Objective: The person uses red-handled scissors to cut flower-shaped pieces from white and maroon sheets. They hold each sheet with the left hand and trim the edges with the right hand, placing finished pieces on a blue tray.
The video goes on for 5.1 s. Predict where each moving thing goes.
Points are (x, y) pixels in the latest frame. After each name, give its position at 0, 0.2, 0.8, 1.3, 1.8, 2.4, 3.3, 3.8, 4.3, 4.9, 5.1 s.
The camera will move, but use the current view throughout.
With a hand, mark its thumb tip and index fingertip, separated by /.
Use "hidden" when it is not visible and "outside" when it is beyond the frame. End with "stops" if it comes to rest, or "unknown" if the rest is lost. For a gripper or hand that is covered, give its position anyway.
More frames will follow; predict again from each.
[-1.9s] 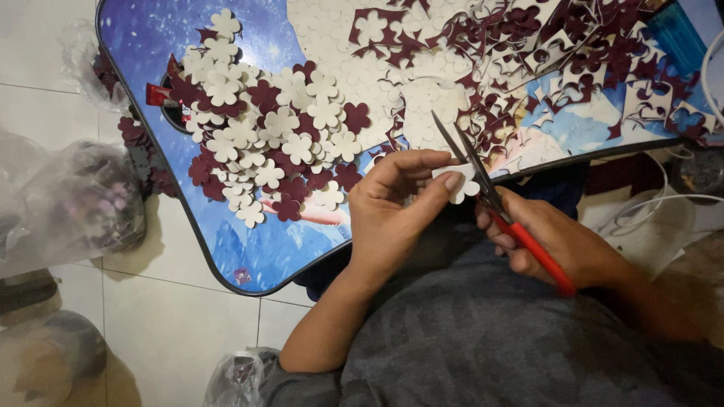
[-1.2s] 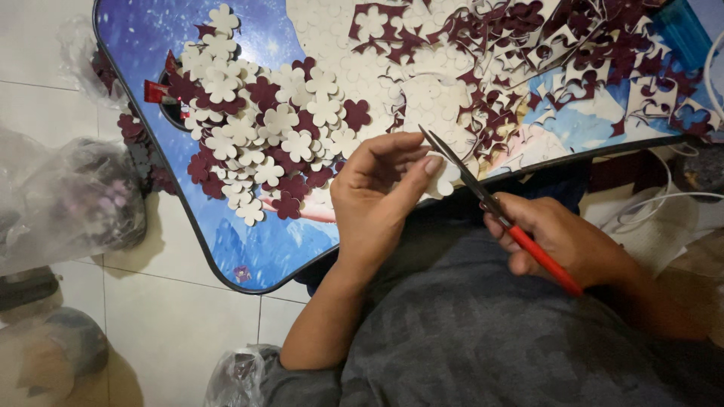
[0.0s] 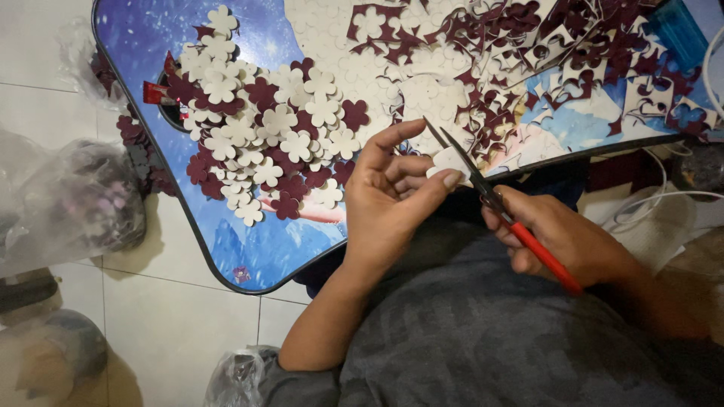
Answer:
white flower cutout: (449, 166) (444, 166) (454, 170) (449, 173) (461, 171) (478, 169) (472, 168) (475, 178) (465, 176) (452, 175) (447, 175)
left hand: (448, 178)/(419, 126) (441, 177)/(410, 124) (447, 178)/(417, 125) (439, 177)/(404, 119) (451, 180)/(425, 130) (470, 181)/(461, 156) (467, 175)/(452, 151) (472, 183)/(459, 158) (461, 185)/(448, 154) (443, 181)/(430, 146) (439, 178)/(425, 144)
right hand: (509, 263)/(496, 230) (515, 267)/(498, 233) (503, 266)/(485, 223) (514, 269)/(502, 236) (506, 264)/(481, 223) (533, 253)/(465, 198) (526, 254)/(476, 210) (529, 255)/(467, 195) (528, 255)/(489, 231) (527, 262)/(502, 235) (529, 265)/(502, 237)

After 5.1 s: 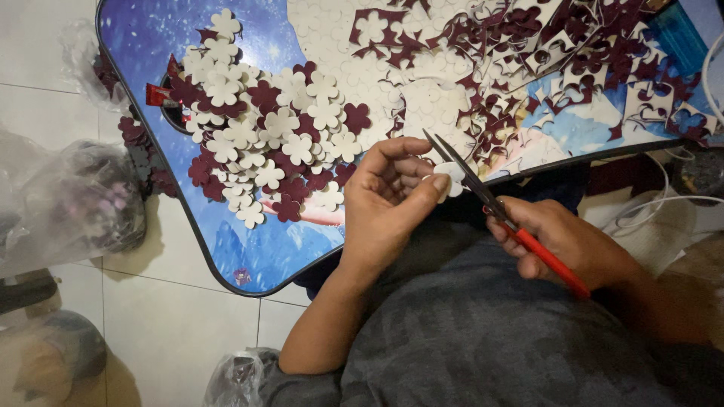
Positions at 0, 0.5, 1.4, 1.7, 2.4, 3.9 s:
white flower cutout: (448, 179) (444, 167) (448, 171) (442, 169) (440, 168) (471, 174)
left hand: (440, 181)/(426, 147) (449, 178)/(421, 131) (449, 182)/(418, 126) (442, 177)/(409, 124) (432, 172)/(400, 123) (469, 181)/(458, 161)
right hand: (530, 268)/(503, 241) (510, 265)/(489, 233) (523, 267)/(499, 236) (520, 268)/(503, 240) (514, 274)/(505, 242) (526, 254)/(457, 189)

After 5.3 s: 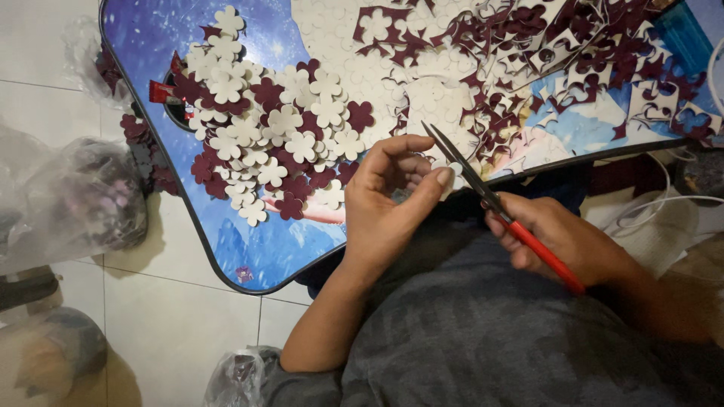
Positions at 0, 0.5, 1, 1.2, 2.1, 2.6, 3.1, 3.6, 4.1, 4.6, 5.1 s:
red-handled scissors: (498, 208) (526, 174) (522, 178) (523, 178) (515, 179) (506, 192) (508, 191) (505, 194) (491, 210) stops
white flower cutout: (449, 177) (431, 156) (362, 142) stops
white and maroon sheet with traced flowers: (436, 109) (436, 109) (436, 109) (436, 109) (448, 117) (397, 26) (470, 94) (463, 102) (453, 103) (461, 99) (457, 92)
left hand: (443, 177)/(429, 146) (422, 161)/(408, 121) (458, 202)/(455, 180) (448, 192)/(449, 168) (426, 85)/(424, 67) (352, 89)/(319, 73) (428, 155)/(404, 100) (431, 171)/(410, 111) (439, 166)/(413, 113) (443, 169)/(413, 114) (440, 166)/(407, 109)
right hand: (515, 259)/(501, 236) (552, 212)/(514, 215) (558, 216)/(508, 211) (557, 216)/(506, 211) (545, 215)/(502, 212) (536, 243)/(489, 221) (530, 234)/(478, 210) (521, 238)/(478, 210) (505, 259)/(470, 224) (516, 260)/(487, 235) (497, 263)/(495, 235)

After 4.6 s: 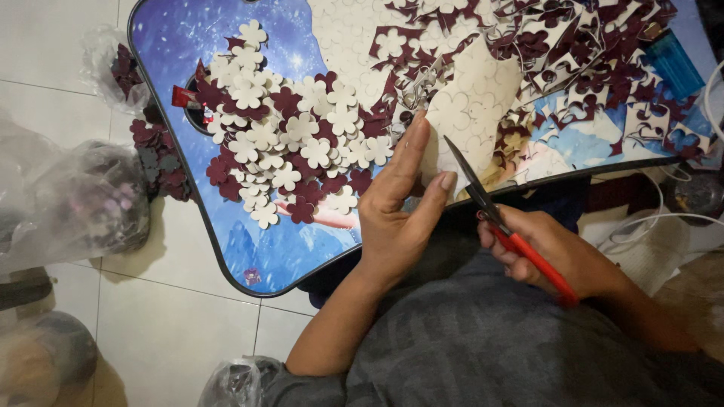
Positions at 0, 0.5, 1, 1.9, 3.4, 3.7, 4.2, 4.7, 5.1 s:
red-handled scissors: (496, 219) (496, 218) (496, 215) (502, 213) (510, 218) (510, 220) (507, 217) (500, 216) (496, 215)
white and maroon sheet with traced flowers: (469, 113) (465, 107) (463, 106) (498, 113) (480, 123) (463, 127) (456, 126) (495, 117) (496, 117)
small white strip of sheet: hidden hidden hidden hidden (449, 195) (442, 198) (447, 195) (473, 194) (475, 188)
left hand: (449, 179)/(422, 126) (446, 176)/(417, 122) (437, 170)/(424, 136) (465, 189)/(454, 154) (445, 204)/(451, 172) (438, 203)/(444, 172) (442, 202)/(445, 173) (462, 209)/(463, 180) (466, 207)/(464, 175)
right hand: (519, 268)/(488, 246) (499, 272)/(496, 246) (507, 259)/(492, 244) (511, 245)/(478, 237) (534, 258)/(515, 248) (527, 263)/(519, 250) (526, 254)/(507, 248) (529, 256)/(458, 228) (524, 255)/(455, 214)

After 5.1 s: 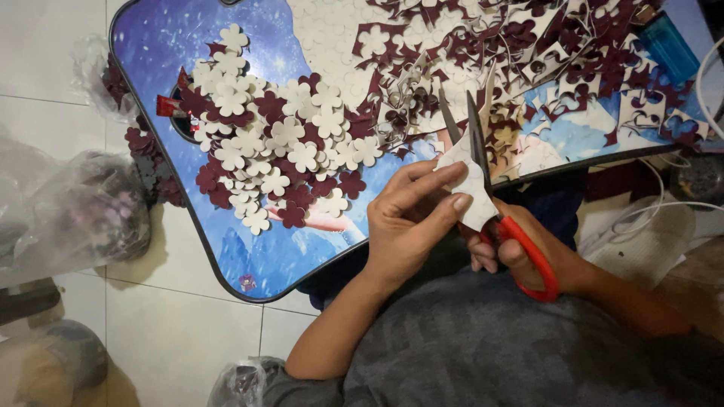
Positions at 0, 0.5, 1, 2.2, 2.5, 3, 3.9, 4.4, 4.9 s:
white and maroon sheet with traced flowers: (486, 111) (474, 105) (470, 112) (464, 149) stops
small white strip of sheet: (469, 183) (455, 188) (442, 190) (423, 179) (429, 182) (430, 185) (415, 189) (423, 169) (429, 179)
left hand: (460, 203)/(457, 171) (450, 203)/(448, 168) (432, 201)/(439, 166) (427, 181)/(390, 123) (435, 189)/(403, 130) (439, 191)/(407, 130) (426, 196)/(396, 125) (443, 176)/(396, 115) (450, 186)/(406, 117)
right hand: (519, 251)/(452, 210) (519, 250)/(478, 235) (516, 253)/(488, 239) (501, 257)/(463, 226) (504, 259)/(465, 223) (496, 269)/(476, 229) (514, 273)/(498, 246) (503, 259)/(477, 228) (514, 258)/(474, 227)

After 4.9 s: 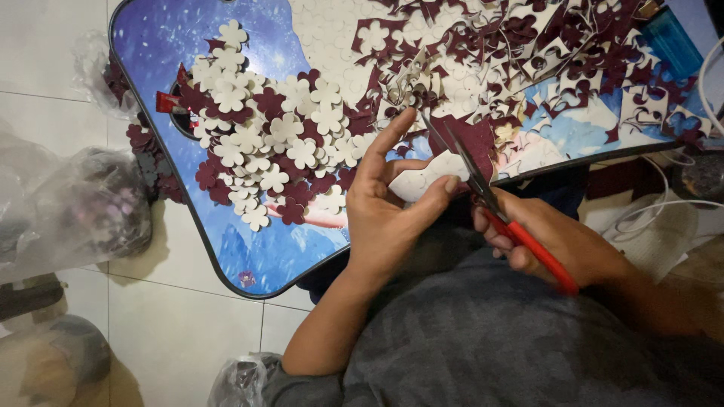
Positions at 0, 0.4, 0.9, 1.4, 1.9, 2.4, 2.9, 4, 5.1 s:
red-handled scissors: (493, 207) (491, 206) (496, 210) (494, 215) (497, 222) (493, 210) (494, 207) (497, 213) (496, 213)
small white strip of sheet: (429, 176) (429, 178) (425, 174) (414, 164) (411, 161) (439, 183) (460, 177) (467, 197) (453, 195)
left hand: (450, 183)/(406, 114) (451, 184)/(405, 117) (445, 184)/(390, 109) (428, 176)/(358, 97) (423, 175)/(353, 96) (448, 184)/(409, 120) (464, 190)/(444, 155) (459, 188)/(438, 158) (448, 193)/(426, 152)
right hand: (514, 256)/(474, 225) (513, 257)/(466, 215) (500, 260)/(489, 230) (520, 265)/(497, 241) (517, 270)/(506, 245) (501, 267)/(480, 234) (522, 255)/(464, 222) (520, 263)/(467, 210) (511, 263)/(489, 237)

